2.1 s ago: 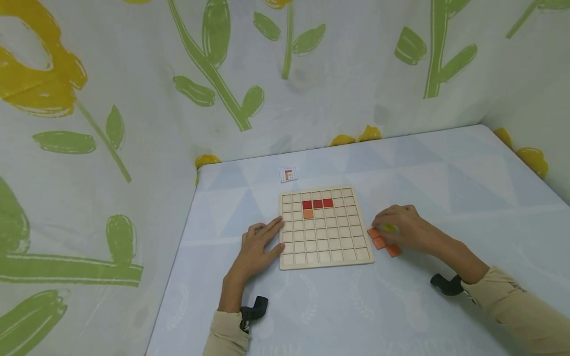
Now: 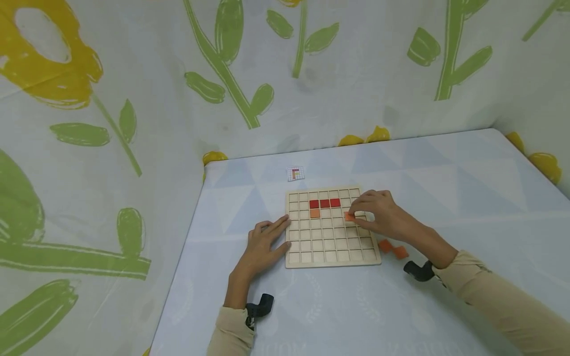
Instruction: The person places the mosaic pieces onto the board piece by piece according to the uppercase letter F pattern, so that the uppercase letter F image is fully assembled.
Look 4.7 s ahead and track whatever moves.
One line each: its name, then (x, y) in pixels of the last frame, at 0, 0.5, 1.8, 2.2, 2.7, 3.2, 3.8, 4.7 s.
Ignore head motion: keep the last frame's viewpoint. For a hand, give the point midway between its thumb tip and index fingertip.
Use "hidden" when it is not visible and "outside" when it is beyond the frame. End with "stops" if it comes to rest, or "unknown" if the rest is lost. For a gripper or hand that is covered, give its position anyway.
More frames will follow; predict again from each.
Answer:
orange square tile: (349, 217) (336, 216) (317, 220) stops
right hand: (351, 221) (337, 220) (315, 225) (315, 227) (315, 227) (325, 224) (357, 230) (380, 243)

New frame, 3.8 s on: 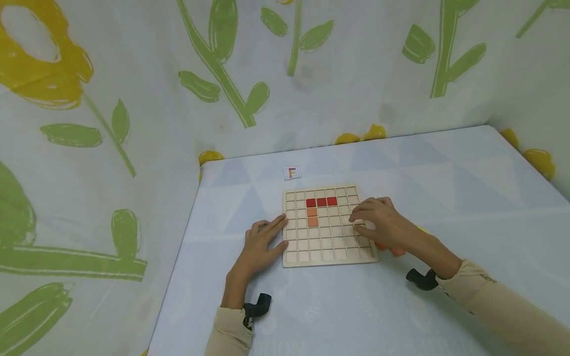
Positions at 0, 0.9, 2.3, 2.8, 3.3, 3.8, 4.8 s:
orange square tile: (380, 246) hidden (381, 241) (366, 234) (347, 228) (334, 228) (314, 231)
right hand: (353, 228) (376, 241) (380, 244) (364, 237) (346, 233) (331, 233) (309, 236)

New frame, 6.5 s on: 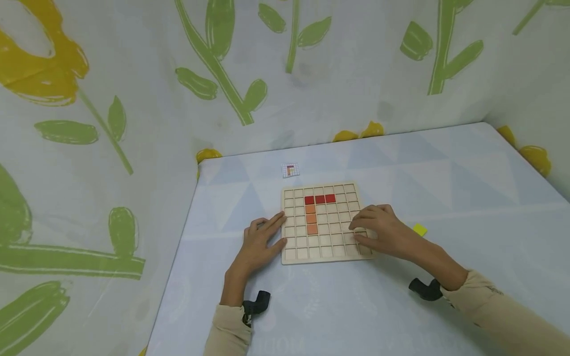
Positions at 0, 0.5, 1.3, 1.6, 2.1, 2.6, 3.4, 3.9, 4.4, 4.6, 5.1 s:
orange square tile: (395, 245) (395, 245) (395, 245) (396, 245) (393, 245) (380, 239) (363, 234) (358, 234) (355, 235) (353, 235) (348, 236)
right hand: (352, 237) (372, 241) (389, 246) (391, 250) (390, 249) (380, 243) (362, 238) (357, 239) (353, 240) (352, 240) (348, 241)

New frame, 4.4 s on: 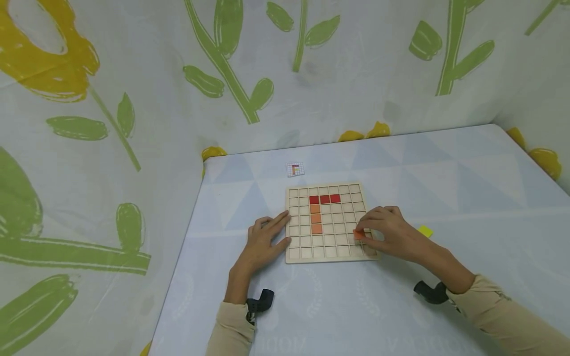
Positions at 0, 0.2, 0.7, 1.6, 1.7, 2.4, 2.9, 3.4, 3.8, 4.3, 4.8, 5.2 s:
orange square tile: (360, 235) (357, 235) (353, 237) (347, 237) (346, 237) (338, 239) (331, 239) (324, 240) (319, 240) stops
right hand: (358, 240) (356, 241) (353, 241) (345, 241) (344, 241) (336, 243) (329, 243) (321, 243) (316, 243) (315, 245) (316, 244) (325, 241)

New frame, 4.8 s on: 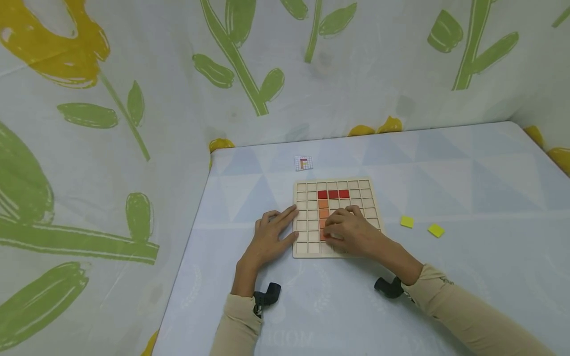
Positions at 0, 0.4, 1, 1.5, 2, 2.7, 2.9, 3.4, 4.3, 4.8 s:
yellow square tile: (407, 222) (407, 222) (407, 222) (407, 222) (407, 222) (401, 218) (398, 215) (388, 212) (370, 210) (362, 210)
right hand: (324, 240) (334, 237) (374, 226) (399, 222) (410, 224) (404, 220) (401, 219) (390, 216) (372, 213) (363, 213)

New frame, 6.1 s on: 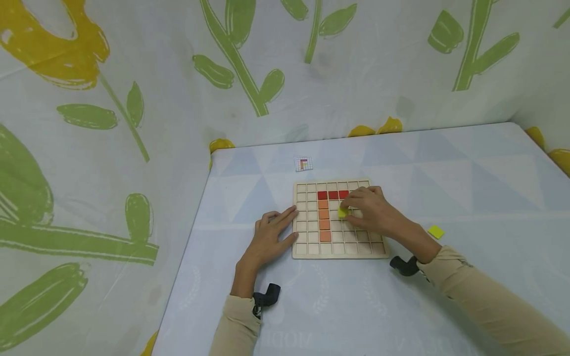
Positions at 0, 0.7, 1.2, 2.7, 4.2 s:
right hand: (344, 215) (337, 216) (336, 216) (395, 225) (436, 232)

